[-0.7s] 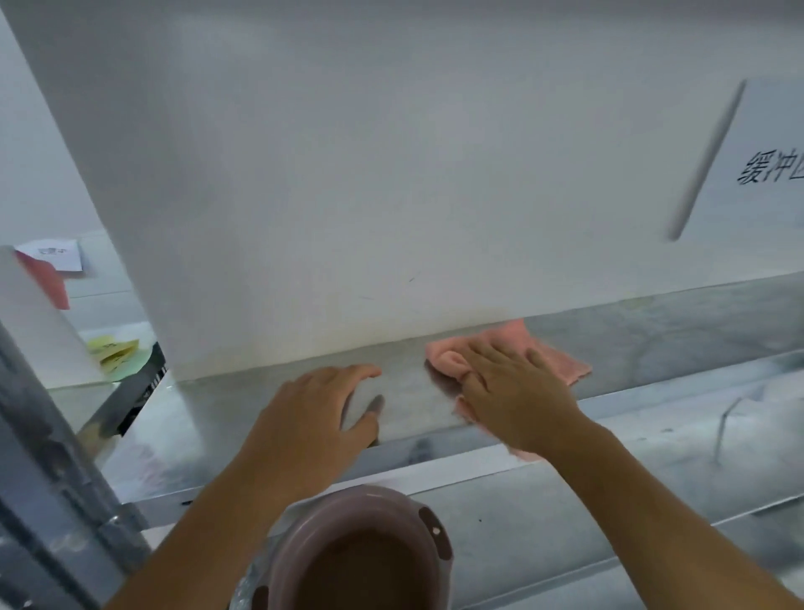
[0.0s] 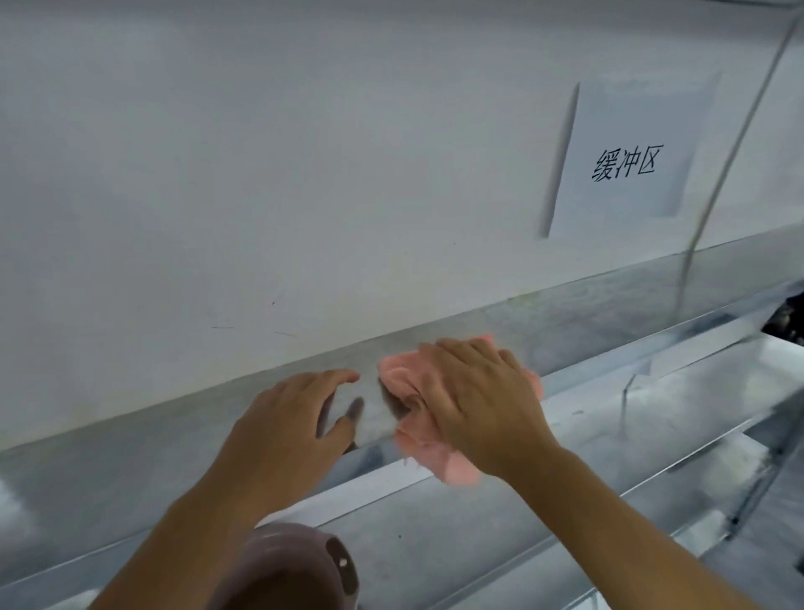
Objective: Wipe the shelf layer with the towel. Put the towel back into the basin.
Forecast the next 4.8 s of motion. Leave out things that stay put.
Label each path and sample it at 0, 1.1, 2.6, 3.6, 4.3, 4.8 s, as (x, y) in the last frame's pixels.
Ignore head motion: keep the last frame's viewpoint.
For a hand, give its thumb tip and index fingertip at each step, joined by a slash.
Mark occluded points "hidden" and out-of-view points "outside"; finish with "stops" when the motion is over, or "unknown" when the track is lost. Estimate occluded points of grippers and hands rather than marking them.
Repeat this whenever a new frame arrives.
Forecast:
pink towel: (452, 396) (602, 339) (716, 299) (658, 323) (533, 371) (427, 400)
left hand: (358, 409)/(358, 372) (505, 362)/(498, 343) (661, 301)/(630, 297) (599, 329)/(580, 320) (428, 393)/(419, 370) (312, 429)/(308, 409)
right hand: (426, 378)/(422, 363) (580, 341)/(551, 331) (702, 300)/(664, 292) (620, 317)/(589, 306) (491, 364)/(474, 345) (361, 415)/(359, 384)

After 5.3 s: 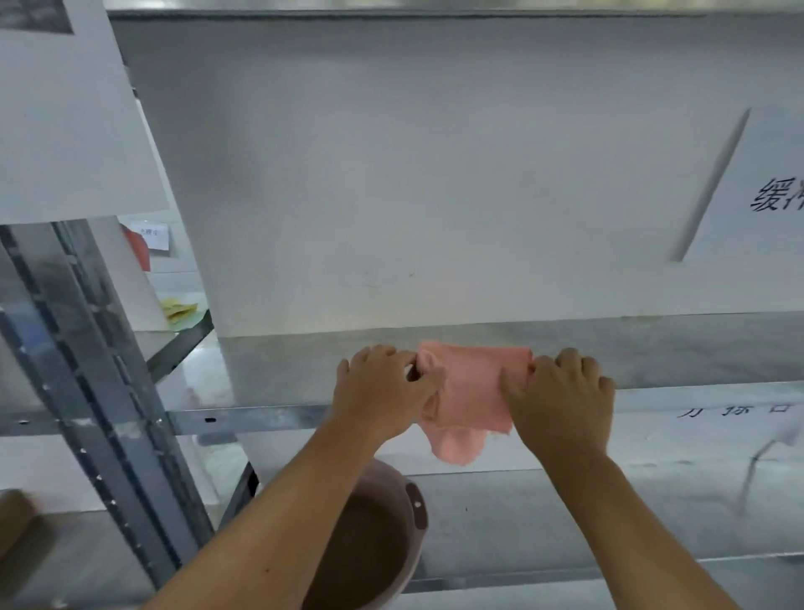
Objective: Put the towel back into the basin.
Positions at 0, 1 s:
pink towel: (471, 392) (369, 557)
left hand: (439, 362)/(419, 372) (355, 539)/(353, 490)
right hand: (521, 369)/(538, 391) (402, 547)/(419, 503)

